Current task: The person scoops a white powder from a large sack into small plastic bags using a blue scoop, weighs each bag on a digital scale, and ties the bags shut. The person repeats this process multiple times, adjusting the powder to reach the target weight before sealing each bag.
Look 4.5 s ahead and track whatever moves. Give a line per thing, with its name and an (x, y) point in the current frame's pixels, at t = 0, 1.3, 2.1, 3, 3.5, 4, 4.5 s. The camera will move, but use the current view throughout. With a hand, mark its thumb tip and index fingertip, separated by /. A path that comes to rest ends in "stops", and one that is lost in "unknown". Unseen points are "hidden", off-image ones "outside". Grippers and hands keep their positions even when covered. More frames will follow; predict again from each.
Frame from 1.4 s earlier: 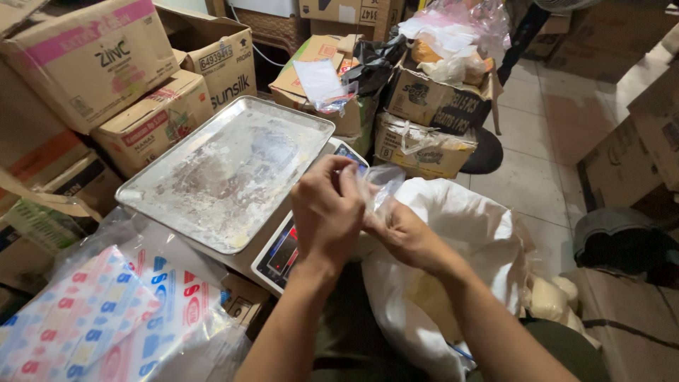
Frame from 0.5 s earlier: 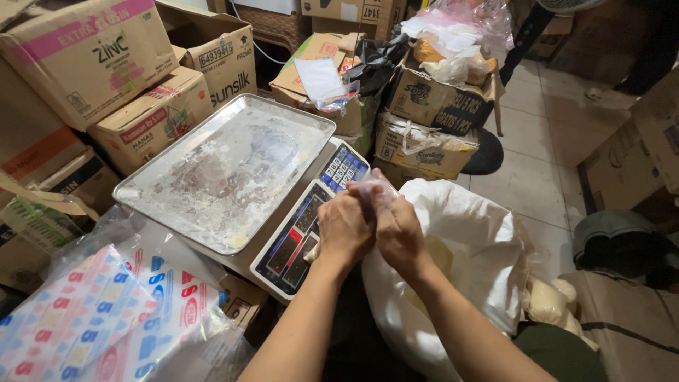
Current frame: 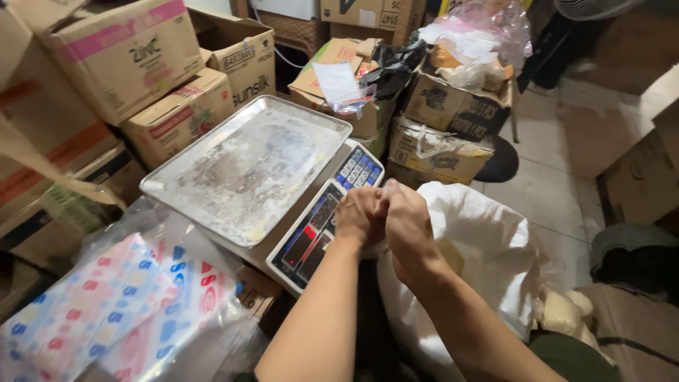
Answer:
small clear plastic bag of powder: (373, 242) (377, 260) (377, 266) (445, 189) (387, 248) (380, 262) (394, 251)
left hand: (394, 190)/(382, 207) (388, 218)/(391, 220) (411, 247)/(415, 235) (419, 178)/(413, 172) (402, 202)/(403, 194) (388, 222)/(385, 214) (385, 221)/(391, 207)
right hand: (392, 183)/(383, 204) (392, 228)/(370, 191) (440, 231)/(421, 230) (407, 204)/(392, 205) (420, 205)/(410, 211) (386, 198)/(385, 214) (389, 219)/(387, 209)

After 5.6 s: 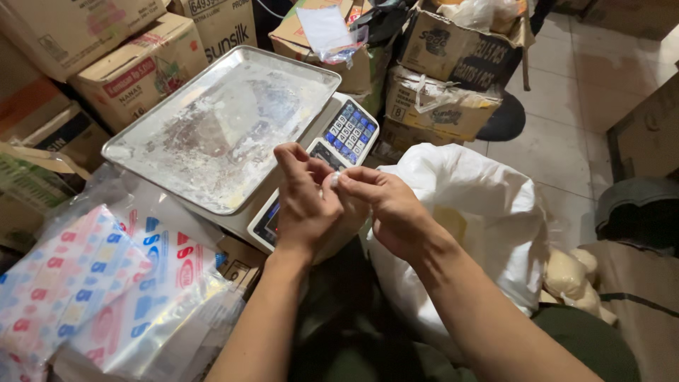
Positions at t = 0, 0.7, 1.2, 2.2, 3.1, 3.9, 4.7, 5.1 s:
small clear plastic bag of powder: (348, 225) (341, 232) (338, 229) (356, 219) (349, 224) (358, 228) (602, 270) (613, 291)
left hand: (331, 173)/(311, 157) (336, 186)/(333, 183) (337, 185)/(334, 182) (346, 192)/(349, 177) (335, 205)/(339, 195) (380, 141)/(387, 175) outside (649, 213)/(658, 235)
right hand: (349, 178)/(339, 179) (350, 186)/(343, 169) (351, 197)/(349, 185) (351, 174)/(353, 181) (342, 167)/(335, 190) (419, 218)/(409, 174) (624, 309)/(550, 267) (655, 320)/(587, 282)

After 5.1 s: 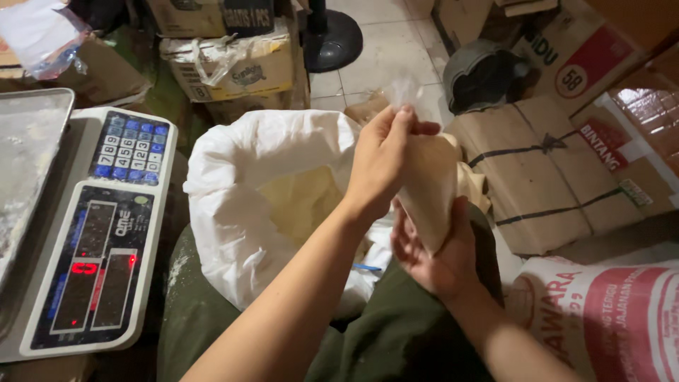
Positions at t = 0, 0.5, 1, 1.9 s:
small clear plastic bag of powder: (429, 186) (405, 159) stops
left hand: (405, 109)/(423, 125) (415, 187)/(402, 174) (417, 207)/(406, 195) (322, 256)/(313, 244)
right hand: (463, 194)/(406, 190) (431, 161)/(409, 165) (410, 174)/(395, 174) (367, 207)/(380, 188)

